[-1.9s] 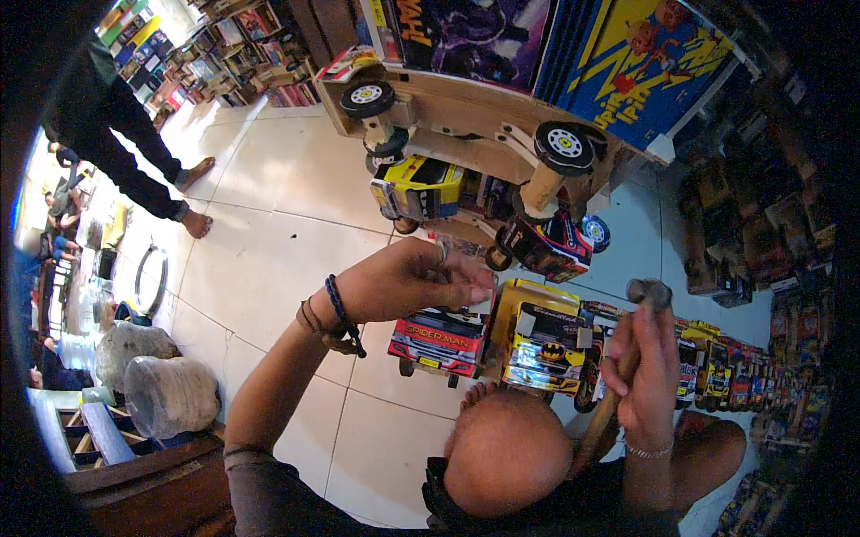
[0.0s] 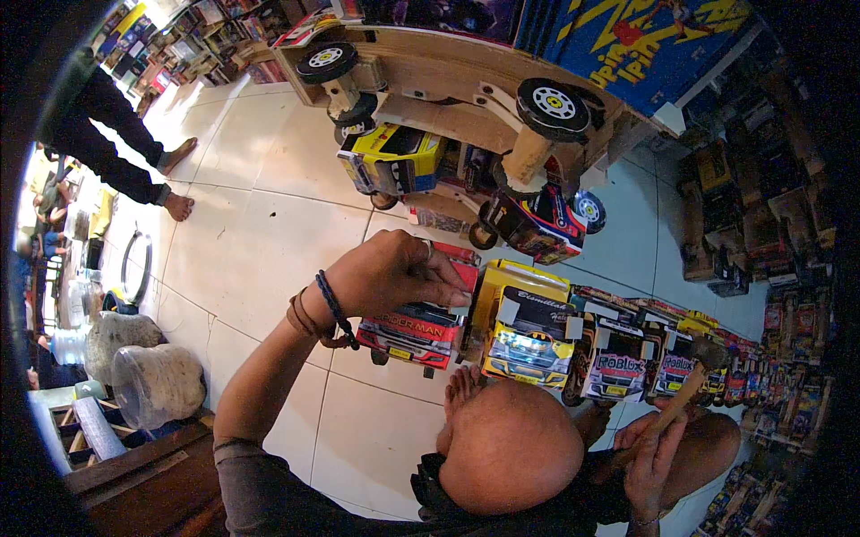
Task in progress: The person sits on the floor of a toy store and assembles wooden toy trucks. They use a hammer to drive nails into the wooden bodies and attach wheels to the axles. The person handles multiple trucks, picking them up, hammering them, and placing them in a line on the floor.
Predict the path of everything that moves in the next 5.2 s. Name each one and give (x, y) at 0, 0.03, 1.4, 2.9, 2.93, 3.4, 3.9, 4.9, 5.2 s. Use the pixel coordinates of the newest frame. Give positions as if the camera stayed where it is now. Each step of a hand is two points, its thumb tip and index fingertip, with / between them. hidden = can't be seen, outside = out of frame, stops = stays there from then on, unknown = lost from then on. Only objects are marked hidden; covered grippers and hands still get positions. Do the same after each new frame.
wooden-handled hammer: (676, 403) (676, 400) (534, 315) (495, 313) (495, 313) (494, 311) (521, 307) (506, 314) (509, 312)
left hand: (457, 302)/(452, 290) (456, 302)/(451, 290) (446, 291)/(447, 282) (436, 279)/(450, 274) (435, 279)/(451, 274) (434, 276)/(452, 275) (444, 279)/(453, 268) (436, 281)/(451, 278) (436, 281)/(454, 275)
right hand: (654, 424)/(658, 399) (655, 423)/(658, 398) (561, 359)/(546, 306) (551, 354)/(510, 309) (551, 354)/(510, 308) (543, 357)/(504, 310) (552, 340)/(545, 306) (573, 353)/(540, 321) (576, 350)/(541, 319)

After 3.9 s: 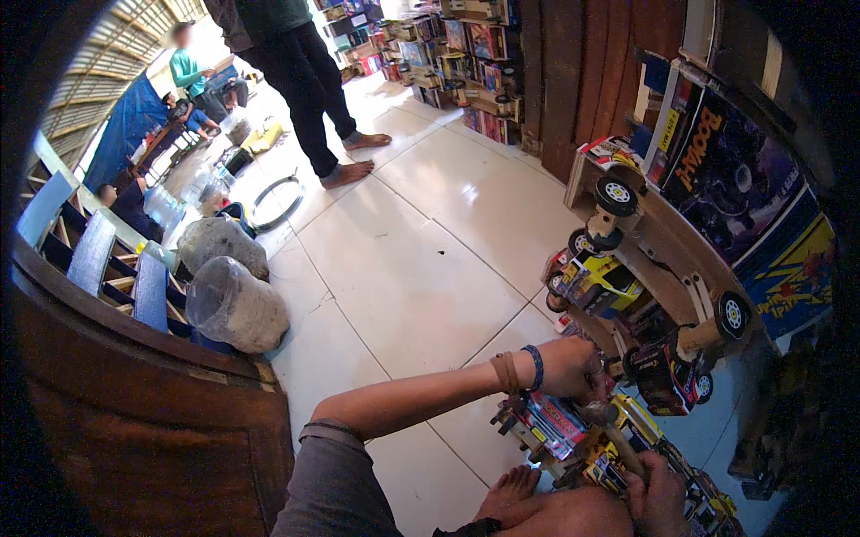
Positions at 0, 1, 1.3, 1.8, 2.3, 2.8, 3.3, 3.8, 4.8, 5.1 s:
wooden-handled hammer: (623, 446) (613, 446) (616, 446) (614, 446) (612, 446) (612, 448) (662, 468) (733, 516) (788, 466) (744, 493)
left hand: (585, 401)/(594, 395) (583, 400)/(594, 403) (585, 401)/(598, 402) (587, 403)/(596, 403) (585, 400)/(598, 402) (588, 400)/(597, 401) (590, 413)/(587, 405) (585, 412)/(581, 404) (579, 400)/(579, 390) (568, 398)/(579, 379)
right hand: (632, 479)/(640, 452) (640, 494)/(638, 461) (643, 493)/(639, 460) (636, 494)/(636, 460) (637, 496)/(635, 461) (637, 497)/(639, 463) (655, 519)/(680, 486) outside unknown

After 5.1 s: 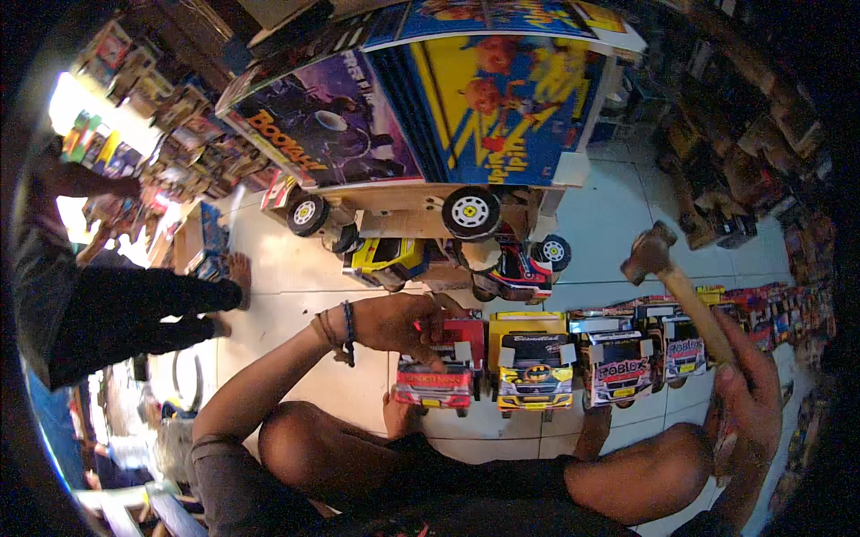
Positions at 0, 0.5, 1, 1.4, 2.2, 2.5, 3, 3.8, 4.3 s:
wooden-handled hammer: (692, 306) (565, 434) (507, 384) (486, 368) (520, 373) (522, 375) (531, 389) (509, 398) (504, 399)
left hand: (438, 363)/(443, 336) (410, 393)/(459, 357) (457, 345)/(480, 324) (456, 359)/(477, 348) (464, 356)/(482, 351) stops
right hand: (719, 372)/(720, 319) (553, 516)/(586, 470) (456, 418)/(477, 425) (458, 405)/(479, 405) (471, 400)/(487, 412) (470, 404)/(487, 414) (472, 423)/(497, 427) (475, 440)/(501, 427) (470, 445)/(495, 434)

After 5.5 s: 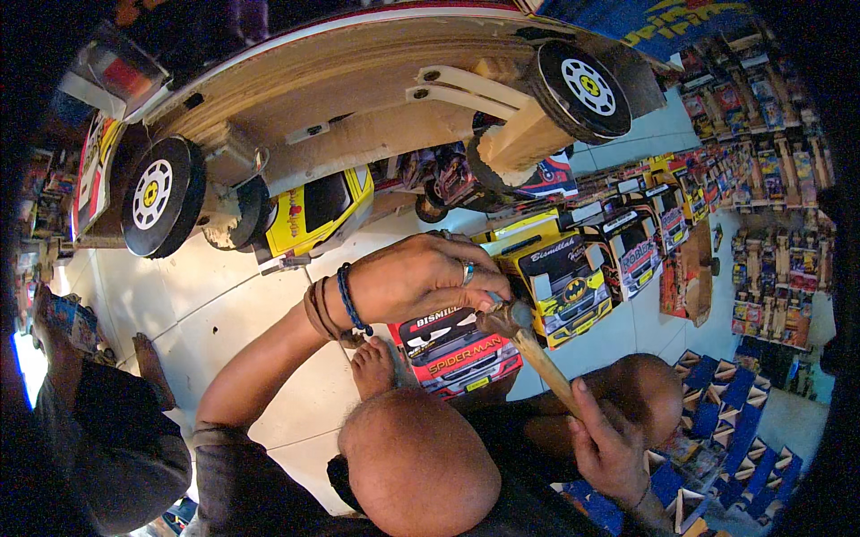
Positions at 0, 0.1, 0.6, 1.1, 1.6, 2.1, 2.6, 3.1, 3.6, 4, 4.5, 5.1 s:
wooden-handled hammer: (546, 367) (538, 367) (554, 361) (569, 366) (557, 373) (532, 313) (517, 312) (512, 308) (782, 454) (720, 347) (678, 301) (609, 376)
wooden toolbox of small parts: (688, 274) (688, 274) (688, 274) (688, 274) (688, 274) (688, 274) (688, 274) (688, 274) (688, 274) (688, 274) (687, 267) (657, 337)
left hand: (486, 311)/(505, 295) (487, 311)/(505, 295) (487, 312)/(509, 293) (489, 316)/(510, 296) (490, 320)/(509, 301) (484, 318)/(508, 298) (464, 320)/(509, 318) (469, 317)/(509, 311) (467, 312)/(499, 273) (445, 331)/(481, 305) (547, 430)/(546, 415) (649, 296)/(652, 294)
right hand: (571, 428)/(575, 383) (574, 429)/(574, 386) (572, 427)/(577, 384) (581, 435)/(587, 396) (581, 427)/(586, 394) (497, 381)/(529, 349) (486, 374)/(505, 360) (483, 377)/(507, 357) (751, 439)/(758, 403) (722, 330)/(723, 325) (677, 292)/(680, 283) (605, 380)/(621, 364)

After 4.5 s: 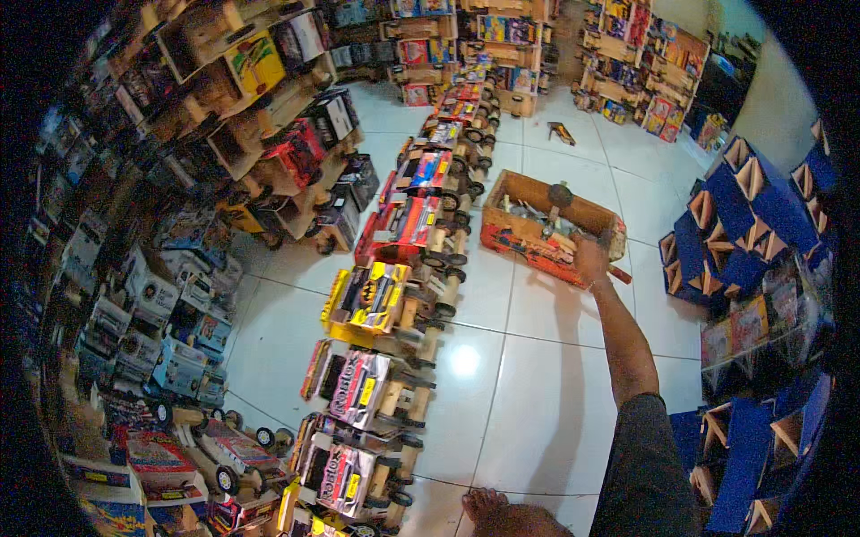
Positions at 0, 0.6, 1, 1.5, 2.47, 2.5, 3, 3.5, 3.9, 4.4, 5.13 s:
wooden-handled hammer: (589, 255) (583, 425) (569, 460) (567, 460) (624, 458) (629, 456) (624, 456) (621, 425) (433, 518) outside outside
wooden toolbox of small parts: (552, 228) (565, 368) (518, 397) stops
small grey toy side mirror: hidden hidden hidden hidden hidden hidden hidden (570, 426) outside outside outside
left hand: outside (511, 359)/(516, 347) (489, 381)/(486, 380) (523, 400)/(522, 393) (561, 395)/(559, 384) (577, 408)/(580, 397) (581, 417)/(581, 415) (563, 423)/(562, 405) outside/(301, 534) outside outside
right hand: (577, 253)/(571, 240) (586, 429)/(583, 406) (574, 459)/(569, 440) (572, 459)/(567, 441) (614, 453)/(617, 441) (619, 451)/(622, 439) (620, 451)/(620, 442) (597, 435)/(585, 422) outside outside outside

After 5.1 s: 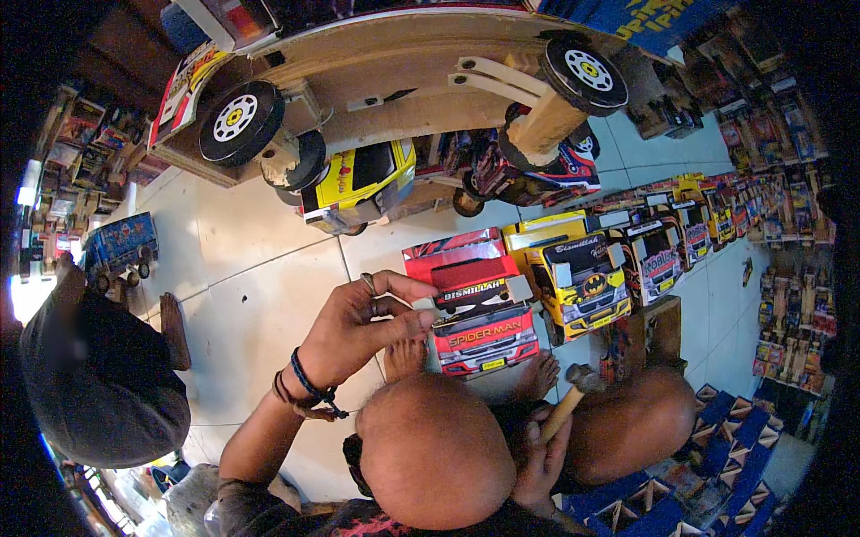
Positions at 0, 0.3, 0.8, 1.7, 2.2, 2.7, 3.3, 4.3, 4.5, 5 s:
wooden-handled hammer: (562, 413) (550, 431) (546, 424) (575, 397) (575, 388) (562, 381) (539, 363) (560, 370) (543, 370) (569, 380)
small grey toy side mirror: (423, 307) (427, 309) (427, 311) (427, 308) (429, 308) (431, 309) (438, 308) stops
left hand: (426, 326)/(429, 301) (425, 327)/(430, 303) (428, 327)/(430, 303) (430, 326)/(429, 303) (434, 326)/(434, 303) (434, 330)/(434, 301) (437, 329)/(436, 303) (448, 322)/(439, 306) stops
right hand: (531, 425)/(543, 405) (497, 465)/(525, 424) (508, 458)/(538, 408) (545, 442)/(565, 400) (554, 433)/(561, 391) (551, 431)/(565, 379) (553, 414)/(556, 361) (558, 420)/(573, 372) (549, 419)/(565, 370) (557, 410)/(576, 369)

